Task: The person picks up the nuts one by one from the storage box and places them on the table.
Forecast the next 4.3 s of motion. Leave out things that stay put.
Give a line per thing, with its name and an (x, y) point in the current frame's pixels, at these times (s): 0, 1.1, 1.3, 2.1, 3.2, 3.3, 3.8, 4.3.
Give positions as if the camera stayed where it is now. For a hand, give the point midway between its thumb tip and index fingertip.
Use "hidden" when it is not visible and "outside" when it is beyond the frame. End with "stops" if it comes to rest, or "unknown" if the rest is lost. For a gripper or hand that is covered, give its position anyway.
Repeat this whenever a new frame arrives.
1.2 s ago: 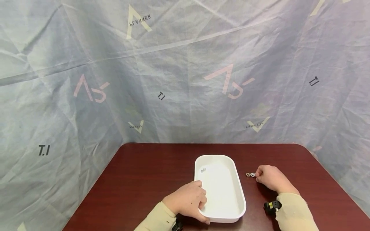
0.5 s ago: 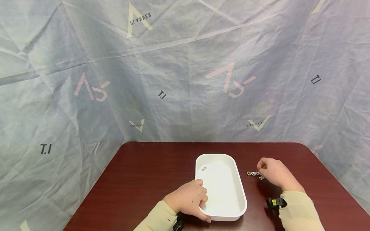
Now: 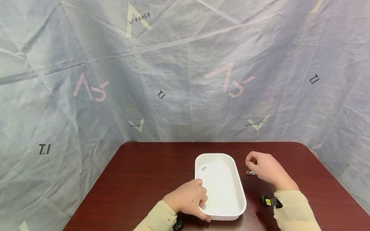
right hand: (249, 165) (214, 164) (210, 166) (206, 169) (207, 172) (207, 172) (210, 174) (212, 176)

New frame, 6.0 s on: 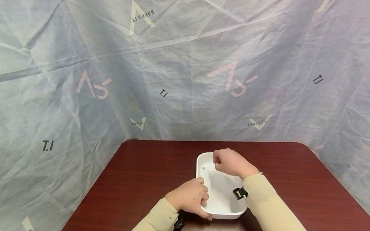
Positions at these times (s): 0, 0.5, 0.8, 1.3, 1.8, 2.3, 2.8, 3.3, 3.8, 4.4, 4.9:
right hand: (218, 164) (229, 162) (237, 163) (251, 167) (257, 173) (258, 177) (258, 177) (255, 173) (245, 169) (229, 165) (217, 166)

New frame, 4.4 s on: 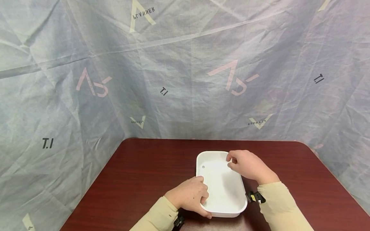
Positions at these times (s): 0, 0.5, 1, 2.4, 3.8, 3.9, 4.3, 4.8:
small silver hex nut: (204, 167) (204, 167) (204, 167) (204, 167) (209, 171) (209, 171) hidden hidden
right hand: (229, 164) (216, 165) (210, 169) (206, 171) (211, 176) (211, 176) (212, 174) (213, 169)

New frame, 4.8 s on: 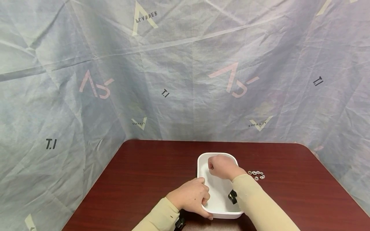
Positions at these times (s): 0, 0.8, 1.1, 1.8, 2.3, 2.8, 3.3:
right hand: (214, 170) (229, 163) (238, 164) (248, 172) (251, 174) (252, 177) (253, 177)

